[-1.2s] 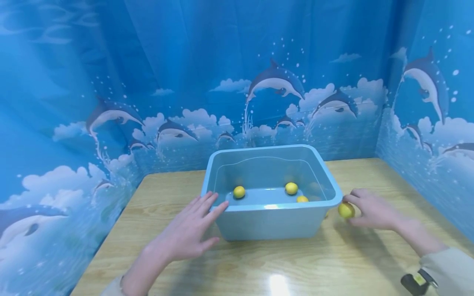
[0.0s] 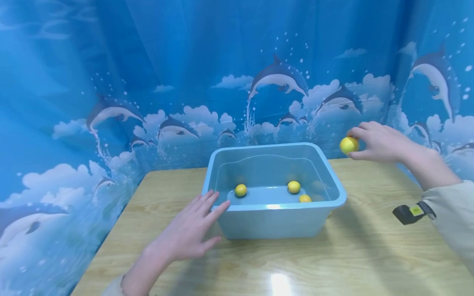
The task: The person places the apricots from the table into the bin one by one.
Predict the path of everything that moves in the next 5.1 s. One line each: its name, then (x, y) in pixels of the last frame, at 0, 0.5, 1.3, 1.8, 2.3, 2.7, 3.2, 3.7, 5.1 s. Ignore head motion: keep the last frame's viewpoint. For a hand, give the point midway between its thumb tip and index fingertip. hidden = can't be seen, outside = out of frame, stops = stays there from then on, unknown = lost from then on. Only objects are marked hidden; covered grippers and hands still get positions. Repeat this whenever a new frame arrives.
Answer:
yellow apricot: (349, 146) (315, 135) (290, 138) (237, 202) stops
right hand: (347, 147) (317, 138) (293, 140) (305, 141) (336, 155) (337, 180) (329, 200) (327, 205) (351, 174)

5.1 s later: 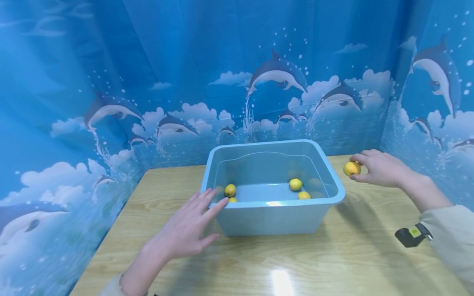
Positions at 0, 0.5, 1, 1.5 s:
yellow apricot: (352, 169) (350, 150) (337, 136) (319, 131)
right hand: (350, 171) (349, 151) (335, 137) (318, 133)

